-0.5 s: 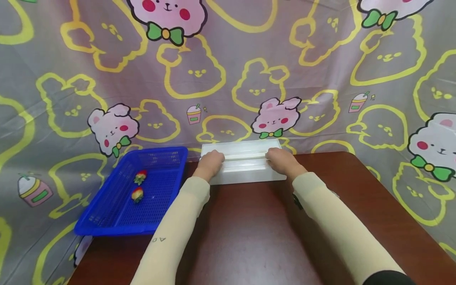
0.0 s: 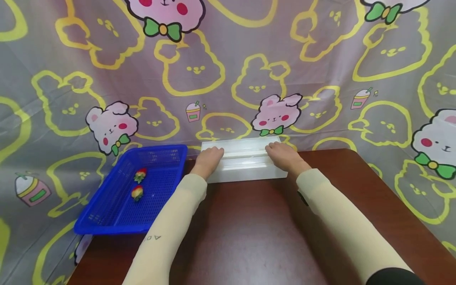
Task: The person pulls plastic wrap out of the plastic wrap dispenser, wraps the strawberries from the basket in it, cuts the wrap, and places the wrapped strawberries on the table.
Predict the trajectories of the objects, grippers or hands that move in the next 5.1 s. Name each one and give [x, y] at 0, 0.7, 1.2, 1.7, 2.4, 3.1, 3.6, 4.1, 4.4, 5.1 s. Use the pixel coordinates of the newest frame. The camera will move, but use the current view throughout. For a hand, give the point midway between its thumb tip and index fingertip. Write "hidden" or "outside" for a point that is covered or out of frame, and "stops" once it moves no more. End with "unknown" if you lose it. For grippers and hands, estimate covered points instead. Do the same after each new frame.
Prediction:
clear plastic wrap sheet: hidden hidden [246, 159] [247, 160] [247, 161] [247, 164] [246, 171] [248, 187] [247, 200] [248, 210]
left hand: [218, 157] [214, 159] [211, 161] [207, 163] [201, 169] [197, 175] [196, 184] [192, 203] [197, 225] [203, 252]
right hand: [271, 154] [278, 157] [283, 160] [288, 161] [293, 158] [300, 166] [305, 178] [311, 193] [317, 220] [303, 248]

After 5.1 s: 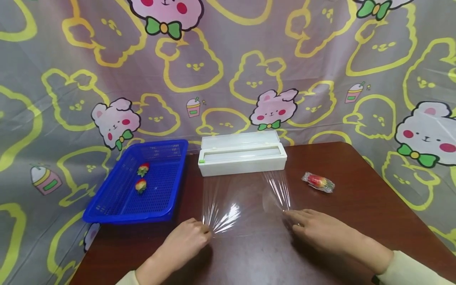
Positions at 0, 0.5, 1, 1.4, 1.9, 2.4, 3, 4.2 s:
left hand: [204, 238] [212, 241] [215, 247] [213, 255] [210, 258] [237, 197] [235, 192] [234, 193]
right hand: [298, 234] [295, 237] [297, 238] [300, 244] [301, 249] [270, 193] [266, 189] [268, 189]

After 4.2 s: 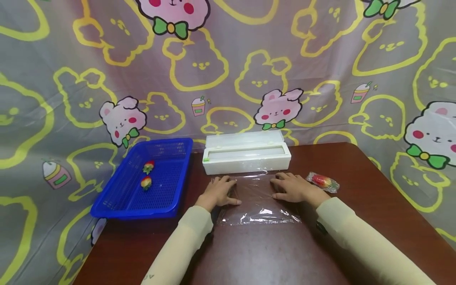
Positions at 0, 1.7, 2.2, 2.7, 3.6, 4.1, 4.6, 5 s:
red and yellow strawberry: [146, 183] hidden hidden [160, 158] [234, 169] [254, 185] [255, 187] [253, 194]
left hand: [238, 191] [148, 171] unknown
right hand: [272, 188] [276, 199] unknown

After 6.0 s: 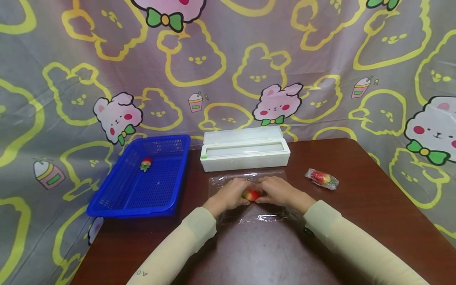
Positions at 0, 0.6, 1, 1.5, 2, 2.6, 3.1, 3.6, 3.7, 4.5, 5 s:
clear plastic wrap sheet: [251, 199] [251, 199] [251, 199] [250, 196] [250, 197] [249, 196] [249, 196] [248, 194] [248, 194] [248, 189] [248, 188]
left hand: [253, 196] [228, 210] [211, 226] [208, 222] [210, 221] [208, 218] [208, 216] [209, 215] [209, 215] [207, 200] [209, 192]
right hand: [255, 199] [280, 203] [296, 219] [298, 215] [297, 212] [297, 211] [286, 217] [291, 211] [291, 210] [290, 196] [289, 189]

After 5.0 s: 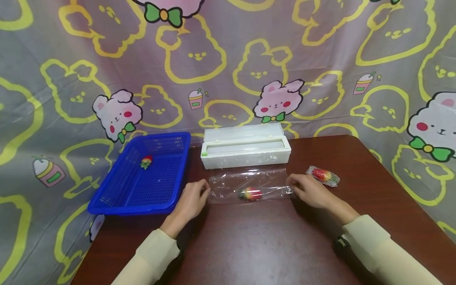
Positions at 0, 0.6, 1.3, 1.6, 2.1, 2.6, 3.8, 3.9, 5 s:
left hand: [209, 190] [210, 188] [211, 189] [212, 190] [209, 181] [211, 185] [234, 197] [229, 197] [238, 190]
right hand: [289, 187] [288, 185] [288, 186] [287, 184] [288, 183] [279, 191] [278, 193] [279, 192] [267, 190]

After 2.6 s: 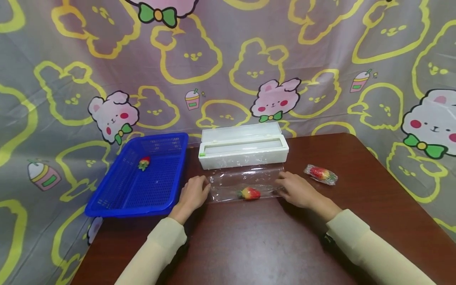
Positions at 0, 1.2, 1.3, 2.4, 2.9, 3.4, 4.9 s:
left hand: [209, 185] [232, 197] [227, 196] [236, 190] [223, 191] [216, 191] [209, 202]
right hand: [277, 190] [276, 192] [277, 191] [264, 189] [278, 188] [283, 185] [288, 190]

